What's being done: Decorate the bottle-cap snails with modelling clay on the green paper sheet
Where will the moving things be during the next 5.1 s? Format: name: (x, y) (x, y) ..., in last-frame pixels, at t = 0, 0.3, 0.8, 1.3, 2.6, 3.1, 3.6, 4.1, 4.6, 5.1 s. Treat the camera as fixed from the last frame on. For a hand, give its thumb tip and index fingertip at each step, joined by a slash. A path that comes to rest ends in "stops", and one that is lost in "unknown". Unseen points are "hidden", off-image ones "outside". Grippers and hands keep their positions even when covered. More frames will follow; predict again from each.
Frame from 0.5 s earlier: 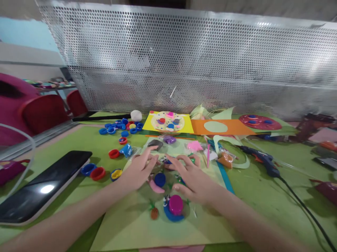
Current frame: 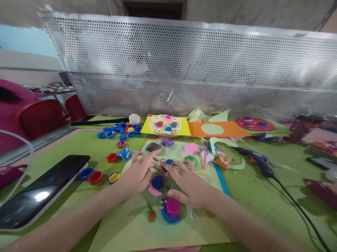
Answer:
green clay in clear plastic bag: (191, 162) (191, 162) (191, 162) (191, 162) (191, 162) (191, 162) (183, 162) (170, 173) (167, 178) (166, 181)
orange clay in clear plastic bag: (222, 161) (222, 161) (222, 161) (222, 161) (212, 164) (214, 147) (221, 158) stops
left hand: (149, 169)/(162, 149) (149, 169)/(161, 149) (148, 168)/(158, 148) (146, 167)/(157, 147) (150, 164)/(159, 149) (151, 165)/(159, 152) (152, 166)/(157, 146) (155, 174)/(156, 149) (159, 177)/(151, 142) (158, 180)/(149, 143)
right hand: (164, 193)/(161, 164) (164, 193)/(160, 165) (165, 191)/(161, 163) (173, 173)/(169, 148) (219, 170)/(214, 168) (210, 149)/(218, 144) (182, 163)/(180, 147) (172, 177)/(166, 160) (170, 184)/(162, 163) (169, 186)/(159, 166)

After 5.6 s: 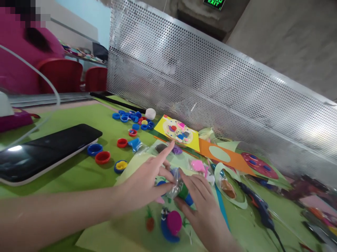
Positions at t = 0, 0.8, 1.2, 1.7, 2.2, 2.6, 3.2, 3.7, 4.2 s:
green clay in clear plastic bag: (181, 190) (182, 193) (184, 194) (187, 193) (204, 176) (194, 181) (188, 192) (183, 193) (188, 192)
left hand: (173, 186)/(170, 142) (173, 185)/(169, 143) (172, 187)/(170, 144) (176, 182)/(169, 142) (174, 166)/(175, 144) (174, 171)/(176, 147) (177, 178)/(176, 142) (173, 178)/(170, 142) (173, 184)/(177, 148)
right hand: (178, 196)/(178, 171) (177, 198)/(176, 173) (176, 198)/(176, 174) (178, 199)/(179, 173) (198, 176)/(203, 163) (187, 184)/(189, 163) (178, 198)/(179, 173) (172, 202)/(176, 173) (176, 197)/(181, 170)

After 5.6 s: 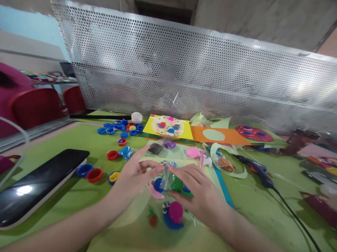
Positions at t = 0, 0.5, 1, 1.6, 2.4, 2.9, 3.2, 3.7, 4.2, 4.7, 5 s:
green clay in clear plastic bag: (175, 183) (189, 164) (178, 180) (178, 184) (178, 185) (175, 189) (175, 192) (168, 193) (187, 169) (203, 163) (201, 169)
left hand: (163, 165)/(150, 145) (162, 164)/(155, 150) (165, 171)/(147, 136) (167, 174)/(143, 134) (166, 176)/(150, 137) (167, 179)/(155, 142) (167, 185)/(154, 142) (168, 185)/(156, 143) (161, 161)/(152, 144) (163, 165)/(156, 148) (166, 171)/(160, 150)
right hand: (171, 191)/(169, 168) (184, 168)/(184, 151) (174, 189)/(171, 166) (170, 196)/(167, 172) (169, 196)/(166, 172) (168, 200)/(165, 178) (167, 202)/(168, 187) (170, 198)/(169, 185) (182, 173)/(181, 157) (200, 163)/(202, 155) (188, 167)/(187, 153)

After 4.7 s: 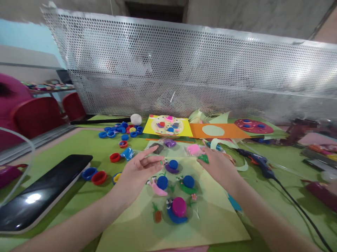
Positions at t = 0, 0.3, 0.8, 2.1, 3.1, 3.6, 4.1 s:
left hand: (163, 163)/(157, 148) (166, 169)/(160, 149) (174, 182)/(168, 155) (180, 212)/(181, 164) (178, 206)/(188, 178) (174, 203)/(182, 170) (173, 201)/(179, 166)
right hand: (201, 159)/(202, 151) (189, 164)/(187, 150) (172, 185)/(182, 190) (173, 188)/(184, 189) (178, 185)/(187, 185) (179, 182)/(189, 182) (177, 182)/(190, 179)

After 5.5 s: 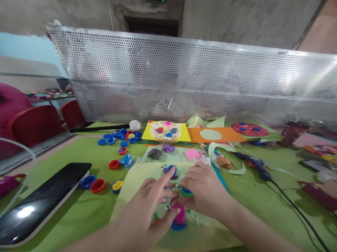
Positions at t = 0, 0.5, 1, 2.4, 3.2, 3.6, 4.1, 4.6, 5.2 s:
left hand: (171, 210)/(174, 169) (171, 210)/(173, 167) (179, 233)/(189, 184) (171, 217)/(154, 161) (185, 245)/(202, 211) (185, 244)/(205, 224) (185, 245)/(201, 200) (185, 247)/(194, 190) (176, 208)/(168, 165)
right hand: (174, 196)/(185, 191) (176, 192)/(189, 189) (172, 203)/(185, 202) (173, 197)/(187, 192) (184, 198)/(186, 196) (182, 204)/(184, 199) (181, 203)/(187, 199) (175, 212)/(186, 205) (176, 205)/(183, 206)

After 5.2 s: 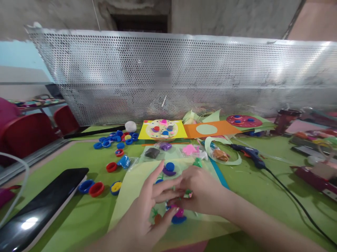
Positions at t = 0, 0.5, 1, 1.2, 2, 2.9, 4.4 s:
left hand: (173, 204)/(163, 163) (175, 199)/(154, 160) (170, 197)/(141, 152) (166, 184)/(142, 149) (162, 178)/(142, 151) (163, 179)/(148, 151) (163, 179)/(154, 152)
right hand: (174, 201)/(181, 200) (174, 212)/(183, 207) (167, 211)/(165, 210) (168, 214)/(166, 210) (168, 200)/(169, 199) (170, 199)/(171, 198) (170, 205)/(171, 196)

